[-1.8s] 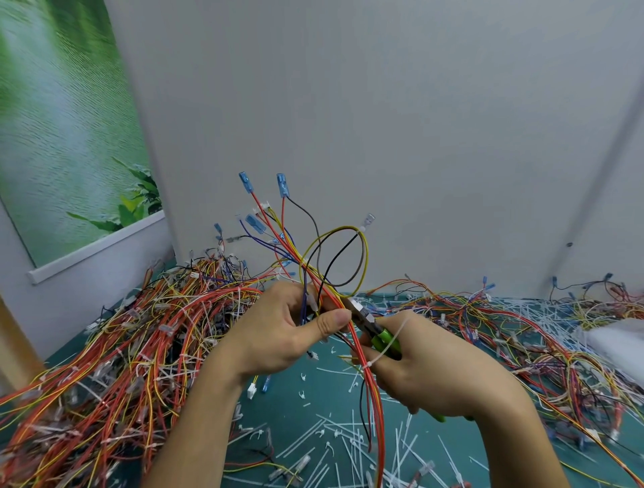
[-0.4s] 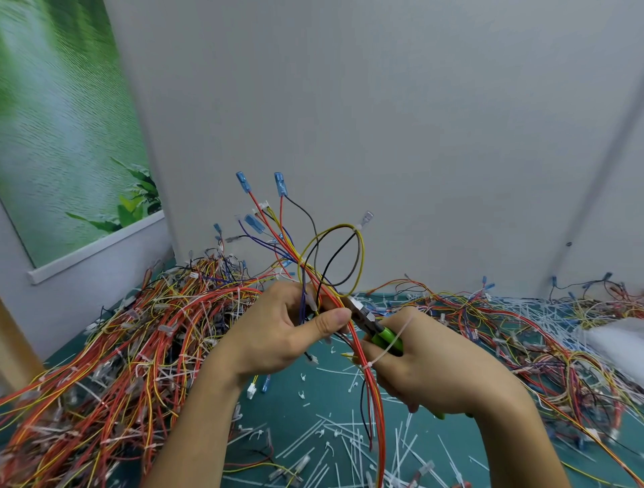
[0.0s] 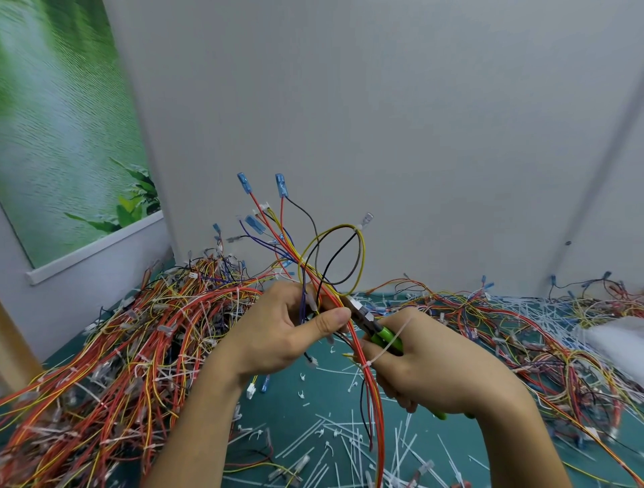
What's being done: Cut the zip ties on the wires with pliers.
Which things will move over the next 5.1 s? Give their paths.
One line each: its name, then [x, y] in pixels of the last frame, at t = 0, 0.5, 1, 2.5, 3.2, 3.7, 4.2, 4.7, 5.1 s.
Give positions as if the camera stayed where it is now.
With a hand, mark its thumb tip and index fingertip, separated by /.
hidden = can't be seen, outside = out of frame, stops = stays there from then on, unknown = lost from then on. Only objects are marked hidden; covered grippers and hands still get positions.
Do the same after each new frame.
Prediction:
left hand: [353, 308]/[349, 327] [352, 306]/[353, 321] [349, 299]/[347, 311] [348, 300]/[341, 319] [351, 300]/[348, 318] [353, 308]/[340, 330] stops
right hand: [355, 339]/[385, 373] [352, 337]/[385, 364] [352, 334]/[376, 364] [356, 335]/[385, 353] [356, 337]/[386, 360] [362, 346]/[381, 360] [356, 345]/[372, 362] [365, 348]/[366, 353] [361, 345]/[365, 351]

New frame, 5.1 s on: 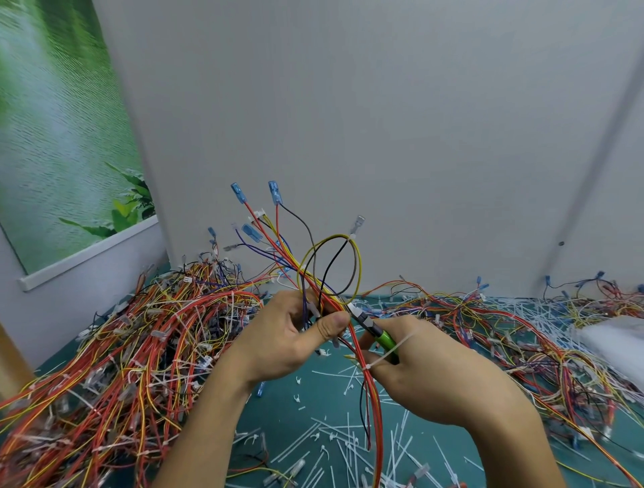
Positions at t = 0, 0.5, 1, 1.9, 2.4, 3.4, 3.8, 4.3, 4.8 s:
right hand: [354, 348]/[359, 353] [363, 355]/[363, 352] [361, 357]/[363, 355] [359, 354]/[364, 361] [360, 355]/[367, 363] [361, 367]/[366, 368] [360, 362]/[367, 363] [357, 361]/[368, 364] [361, 361]/[364, 361]

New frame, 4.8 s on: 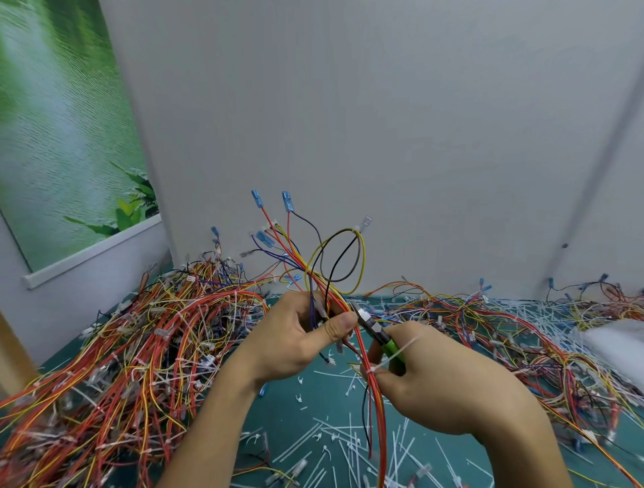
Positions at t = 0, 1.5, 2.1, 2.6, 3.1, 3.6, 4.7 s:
left hand: [353, 311]/[342, 333] [347, 308]/[340, 331] [347, 306]/[338, 330] [353, 310]/[342, 332] [346, 307]/[339, 329] [355, 311]/[344, 332] [349, 310]/[353, 317]
right hand: [365, 361]/[367, 361] [357, 356]/[367, 364] [363, 356]/[366, 363] [367, 359]/[369, 362] [351, 353]/[376, 369] [366, 362]/[374, 365] [363, 355]/[373, 361]

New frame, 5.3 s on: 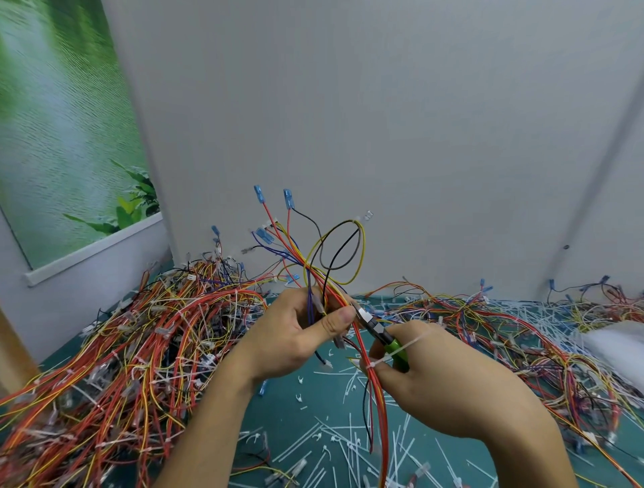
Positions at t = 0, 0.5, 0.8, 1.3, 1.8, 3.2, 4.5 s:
multicolored wire harness: [335, 293] [320, 281] [320, 279] [323, 283] [332, 282] [350, 286] [354, 282]
green-handled cutting pliers: [391, 345] [398, 316] [430, 290] [396, 298] [403, 290] stops
left hand: [349, 307]/[349, 318] [329, 284]/[334, 304] [324, 280]/[335, 292] [312, 256]/[332, 286] [308, 250]/[331, 283] [362, 297]/[345, 283] [374, 305]/[353, 288]
right hand: [366, 355]/[372, 361] [361, 327]/[392, 352] [387, 286]/[379, 297] [360, 295]/[363, 321] [372, 278]/[365, 298] [367, 281]/[362, 303] [374, 284]/[370, 296]

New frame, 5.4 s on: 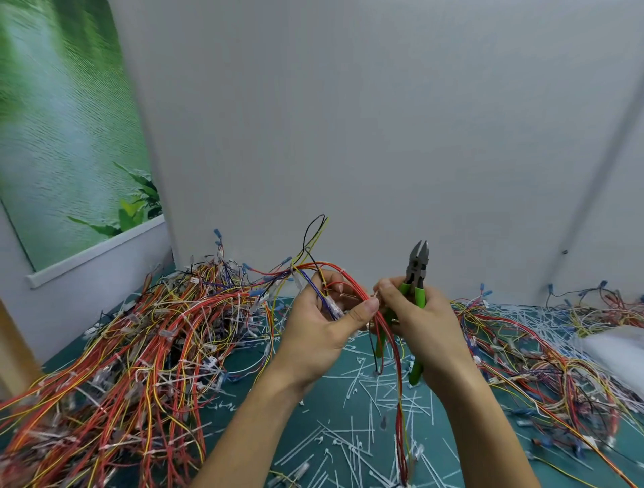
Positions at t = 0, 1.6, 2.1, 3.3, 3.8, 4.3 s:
multicolored wire harness: [354, 284] [356, 289] [338, 283] [310, 281] [319, 281] [329, 286]
green-handled cutting pliers: [412, 293] [427, 289] [444, 312] hidden [388, 328] [387, 328]
left hand: [376, 303]/[354, 291] [371, 298]/[358, 294] [348, 296]/[335, 290] [307, 269]/[292, 280] [320, 282]/[306, 281] [332, 285]/[317, 286]
right hand: [379, 279]/[375, 298] [396, 273]/[393, 288] [459, 284]/[469, 294] unknown

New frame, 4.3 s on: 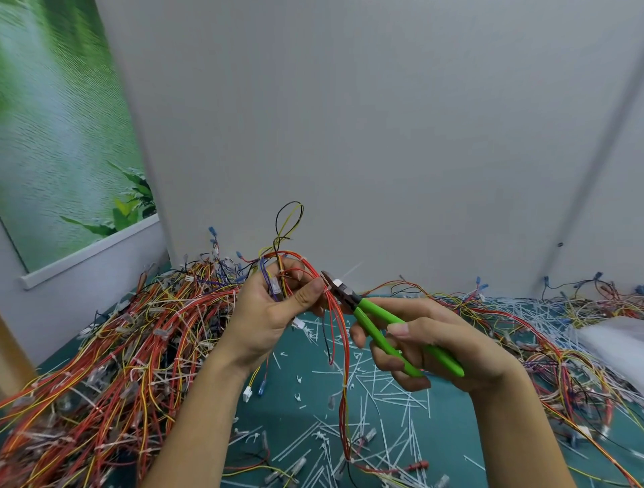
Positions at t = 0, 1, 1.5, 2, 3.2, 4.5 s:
multicolored wire harness: [322, 282] [320, 278] [320, 279] [320, 278] [324, 280] [341, 282]
green-handled cutting pliers: [381, 322] [366, 317] [367, 317] [369, 317] [371, 317] [368, 309]
left hand: [325, 280]/[310, 282] [325, 287]/[311, 274] [326, 289]/[314, 279] [327, 291]/[312, 276] [331, 292]/[318, 281] [298, 258]/[313, 276]
right hand: [381, 331]/[351, 312] [350, 326]/[335, 308] [344, 322]/[343, 323] [346, 324]/[343, 325] [349, 322]/[356, 330] [346, 309]/[351, 325]

